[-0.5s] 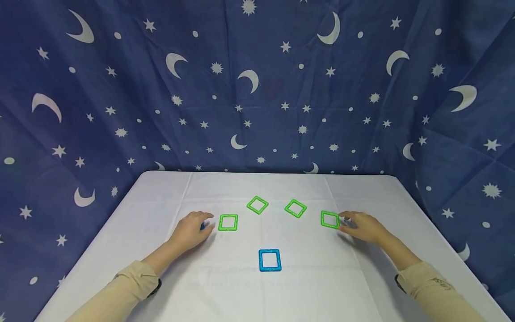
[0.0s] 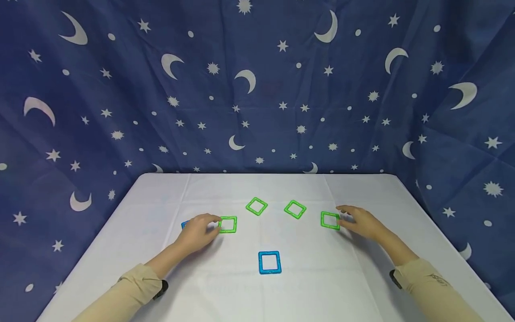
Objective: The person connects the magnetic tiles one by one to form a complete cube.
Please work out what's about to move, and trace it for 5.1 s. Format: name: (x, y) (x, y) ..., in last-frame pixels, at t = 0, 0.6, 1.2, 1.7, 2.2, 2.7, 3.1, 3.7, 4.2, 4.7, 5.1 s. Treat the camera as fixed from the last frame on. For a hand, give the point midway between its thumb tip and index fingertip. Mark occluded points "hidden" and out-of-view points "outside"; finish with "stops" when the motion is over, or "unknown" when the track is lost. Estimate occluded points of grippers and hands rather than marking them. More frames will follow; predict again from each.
green square magnetic tile: (331, 220) (331, 220) (331, 220) (330, 220) (331, 219) (328, 215) (325, 211) (318, 213) (311, 221) (304, 229) (297, 238)
left hand: (221, 224) (245, 243) (256, 260) (262, 263) stops
right hand: (335, 215) (327, 214) (327, 218) (328, 222) (327, 220) (324, 216) (322, 212) (315, 215) (309, 223) (302, 232) (294, 240)

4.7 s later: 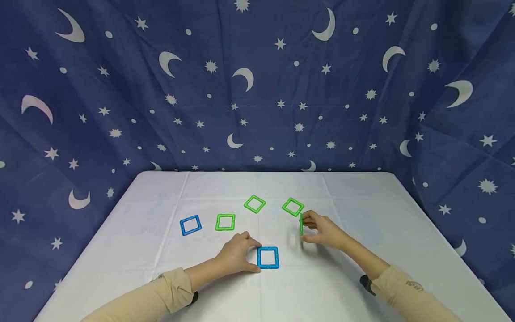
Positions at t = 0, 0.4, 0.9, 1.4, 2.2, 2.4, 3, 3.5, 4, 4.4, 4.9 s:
green square magnetic tile: (302, 226) (294, 235) (286, 245) (284, 247) (282, 250) stops
left hand: (260, 259) (260, 259) (260, 259) (259, 259) (260, 259) (260, 260) (260, 259) (260, 259) (260, 259) (259, 258) (256, 248)
right hand: (299, 229) (292, 237) (285, 248) (281, 249) (279, 251) stops

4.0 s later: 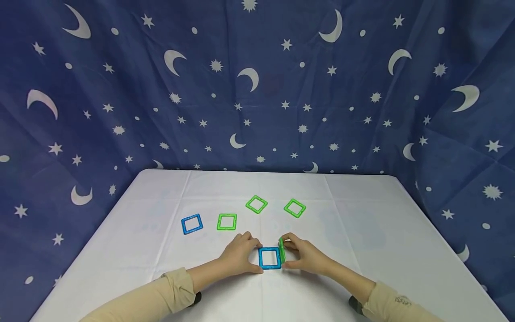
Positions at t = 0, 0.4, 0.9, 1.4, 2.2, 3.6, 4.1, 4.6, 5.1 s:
left hand: (262, 259) (261, 259) (257, 249) (252, 241) (244, 223) (232, 219) stops

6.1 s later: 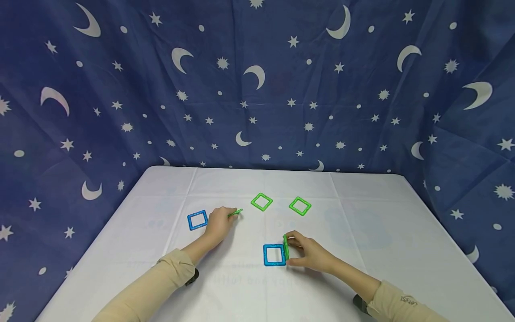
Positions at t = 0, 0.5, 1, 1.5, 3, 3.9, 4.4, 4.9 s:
green square magnetic tile: (235, 213) (233, 210) (234, 210) (236, 212) (273, 230) stops
left hand: (237, 213) (234, 211) (232, 210) (232, 212) (263, 233) (267, 240) stops

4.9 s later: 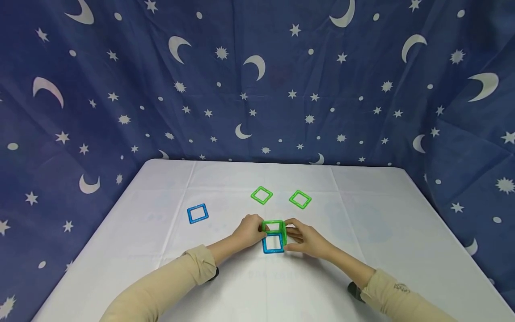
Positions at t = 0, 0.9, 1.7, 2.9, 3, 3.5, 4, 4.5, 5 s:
green square magnetic tile: (284, 234) (284, 236) (284, 237) (281, 229) (281, 229) (274, 227) stops
green square magnetic tile: (273, 227) (273, 228) (273, 229) (268, 233) (267, 234) stops
right hand: (282, 237) (282, 239) (281, 239) (282, 228) (281, 228) (275, 226) (274, 226) (274, 225) (276, 222)

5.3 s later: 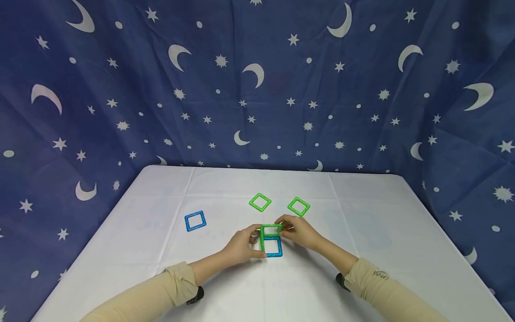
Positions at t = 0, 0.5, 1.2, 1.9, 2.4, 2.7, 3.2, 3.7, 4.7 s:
right hand: (276, 229) (284, 225) (295, 204) (297, 203) (296, 207) stops

